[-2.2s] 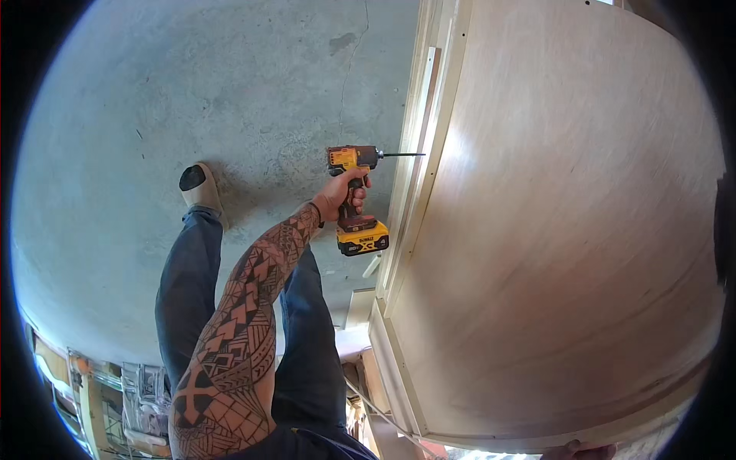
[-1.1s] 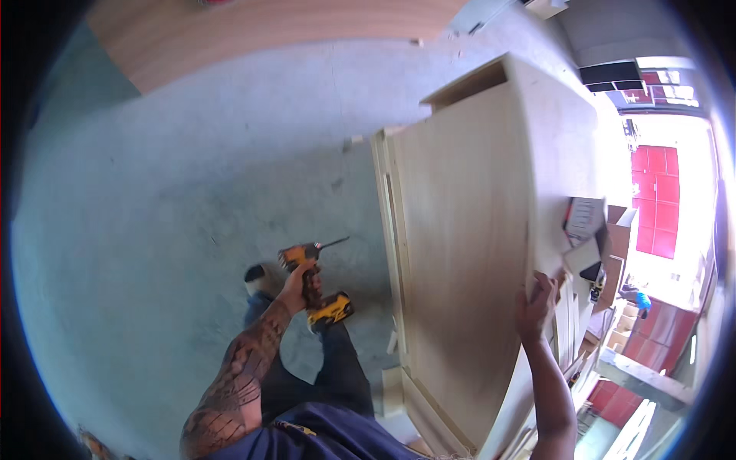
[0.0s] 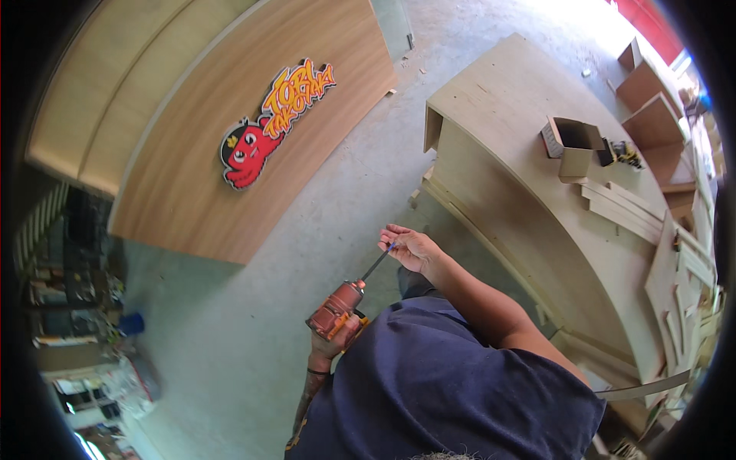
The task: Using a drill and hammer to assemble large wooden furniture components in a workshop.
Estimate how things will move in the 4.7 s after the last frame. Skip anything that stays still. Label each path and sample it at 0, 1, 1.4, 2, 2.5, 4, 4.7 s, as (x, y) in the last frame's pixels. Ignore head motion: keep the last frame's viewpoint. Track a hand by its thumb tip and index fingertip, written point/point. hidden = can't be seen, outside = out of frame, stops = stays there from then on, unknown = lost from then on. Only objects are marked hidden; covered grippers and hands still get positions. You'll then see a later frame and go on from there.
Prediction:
yellow cordless impact driver: (338, 313) (291, 172) (284, 139) (305, 135) (323, 134) (380, 165) (380, 163)
small black screw: hidden (373, 155) (369, 142) (381, 150) (387, 147) (422, 174) (422, 174)
left hand: (355, 319)/(349, 316) (299, 189)/(301, 183) (288, 145)/(292, 142) (310, 138)/(317, 143) (332, 128)/(335, 139) (389, 162)/(387, 169) (390, 160)/(387, 166)
right hand: (392, 235)/(388, 226) (373, 150)/(387, 148) (368, 136)/(387, 138) (383, 145)/(399, 150) (389, 146)/(390, 148) (438, 205)/(438, 209) (437, 204)/(439, 210)

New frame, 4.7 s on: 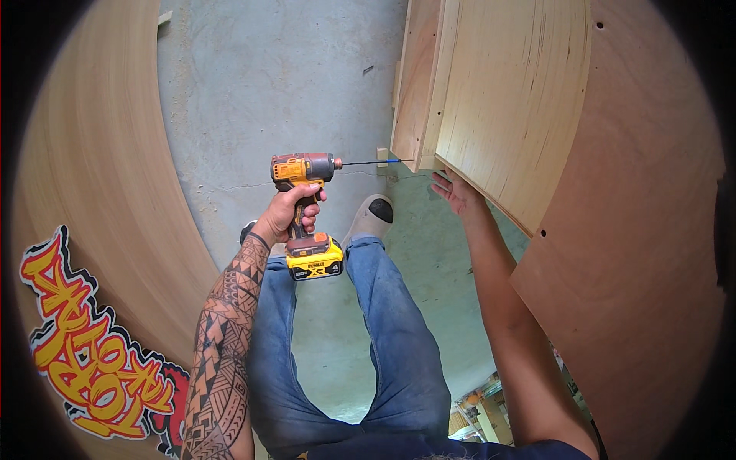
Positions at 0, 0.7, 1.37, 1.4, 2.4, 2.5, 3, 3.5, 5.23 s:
yellow cordless impact driver: (306, 212) (314, 209) (321, 209) (322, 209) (202, 385) (208, 390) (196, 383) hidden (627, 357)
left hand: (316, 186)/(321, 198) (325, 181)/(326, 195) (334, 181)/(339, 195) (334, 181)/(341, 195) (212, 375)/(204, 372) (221, 384)/(214, 383) (216, 397)/(202, 388) (405, 427)/(412, 412) (623, 362)/(625, 350)
right hand: (443, 164)/(444, 162) (444, 166)/(443, 164) (442, 165)/(442, 163) (442, 165)/(442, 163) (361, 339)/(360, 329) (408, 351)/(402, 344) unknown

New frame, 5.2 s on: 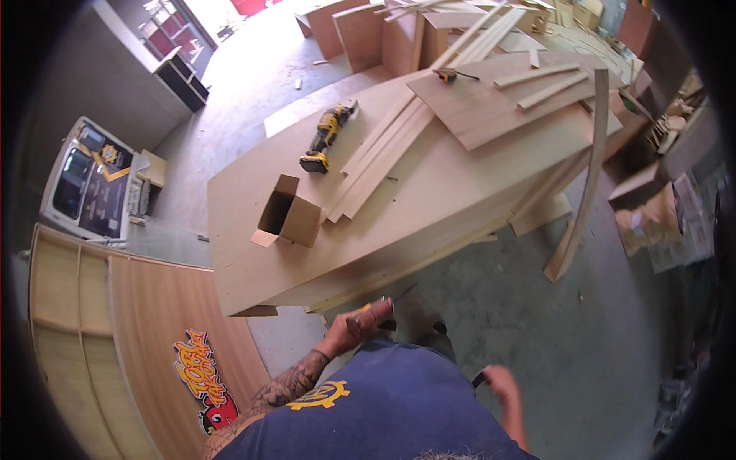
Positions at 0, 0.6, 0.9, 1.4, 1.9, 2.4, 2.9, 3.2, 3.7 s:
yellow cordless impact driver: (368, 317) (329, 359) (289, 364) (278, 382) (295, 422) (280, 400) (243, 387) (242, 368) (284, 341)
small black screw: (392, 178) (409, 172) hidden hidden hidden (346, 383) (273, 356) (255, 328) (296, 312)
left hand: (378, 324)/(377, 316) (327, 369)/(325, 357) (293, 371)/(297, 357) (289, 394)/(290, 380) (307, 430)/(311, 423) (291, 406)/(290, 396) (246, 385)/(253, 384) (242, 358)/(248, 361) (284, 328)/(289, 333)
right hand: (485, 371)/(486, 376) (411, 174)/(415, 175) (417, 172)/(419, 172) (364, 329)/(366, 328) (377, 397)/(375, 394) (350, 381)/(349, 379) (280, 354)/(278, 353) (220, 314)/(218, 300) (240, 271)/(240, 244)

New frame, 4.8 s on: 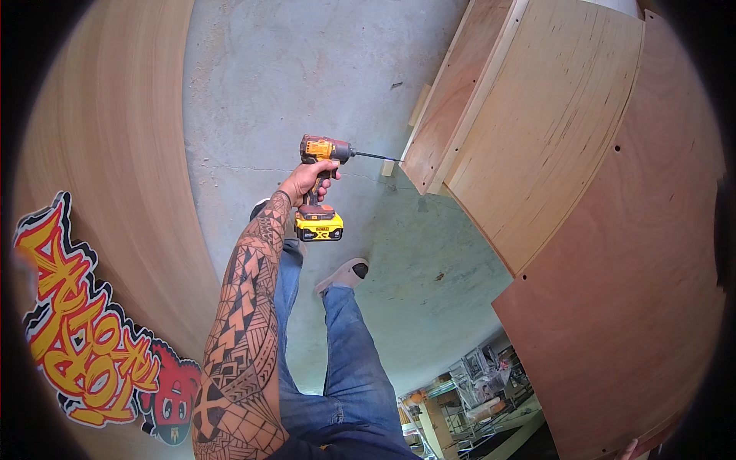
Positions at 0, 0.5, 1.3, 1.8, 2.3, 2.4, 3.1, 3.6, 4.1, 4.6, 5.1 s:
yellow cordless impact driver: (321, 185) (329, 187) (340, 188) (340, 185) (329, 198) (346, 215) outside hidden hidden hidden hidden
long plywood strip: hidden hidden hidden hidden hidden hidden (618, 309) (618, 309) (618, 309) (618, 309) (626, 292)
left hand: (356, 163)/(356, 177) (346, 164)/(342, 177) (354, 164)/(351, 178) (355, 163)/(353, 178) (320, 176)/(324, 192) (355, 183)/(360, 198) outside/(287, 446) unknown

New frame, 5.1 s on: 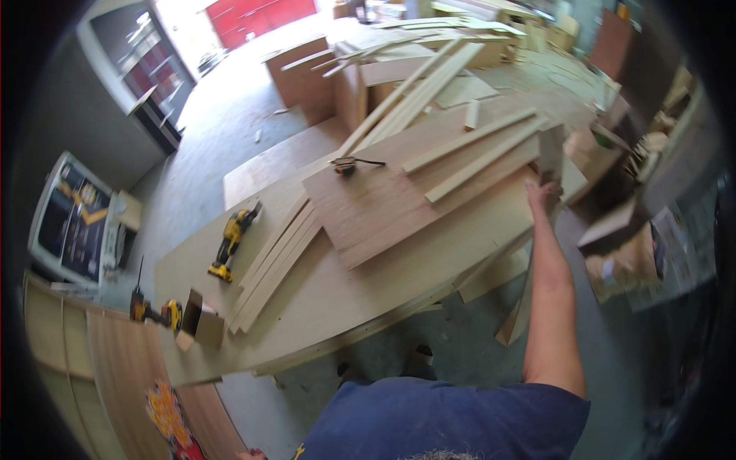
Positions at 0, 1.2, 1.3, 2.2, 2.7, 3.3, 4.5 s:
long plywood strip: (543, 224) (452, 346) (436, 353) (372, 356) (354, 351) (353, 348) (370, 316)
left hand: (231, 440)/(241, 441) (331, 396)/(366, 393) (332, 399)/(354, 392) (344, 363)/(349, 362) (331, 357)/(336, 358) (329, 356)/(335, 356) (366, 330)/(362, 329)
right hand: (529, 184)/(558, 182) (606, 287)/(592, 312) (561, 281)/(554, 302) (427, 397)/(433, 374) (422, 400)/(428, 379) (421, 399)/(426, 378) (427, 381)/(432, 361)

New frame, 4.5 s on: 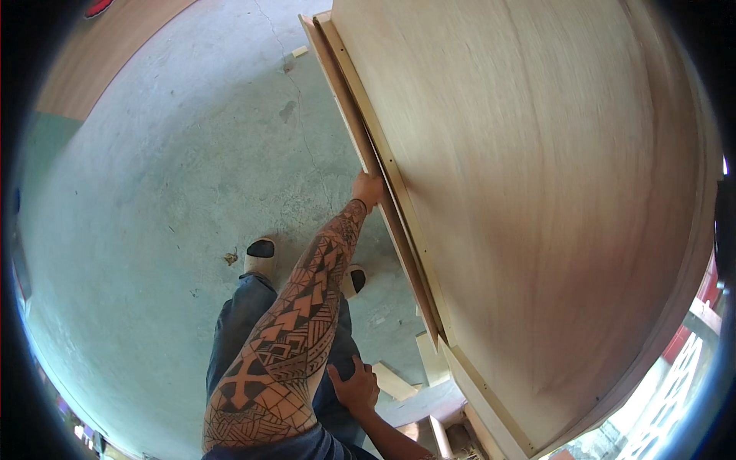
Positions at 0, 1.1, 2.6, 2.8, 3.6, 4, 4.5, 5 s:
long plywood strip: (377, 184) (348, 159) (360, 168) (365, 176) (327, 162) (352, 176) (350, 179) (398, 146)
left hand: (371, 197)/(370, 187) (356, 161)/(329, 143) (377, 162)/(341, 163) (380, 170)/(362, 168) (358, 177)/(361, 163) (368, 200)/(375, 172) (359, 186)/(358, 177) (288, 108)/(273, 93)
right hand: (332, 369)/(359, 358) (321, 370)/(343, 356) (316, 361)/(341, 351) (324, 362)/(349, 353) (341, 383)/(355, 363) (582, 456)/(649, 369) outside/(645, 381) (557, 430)/(628, 368)

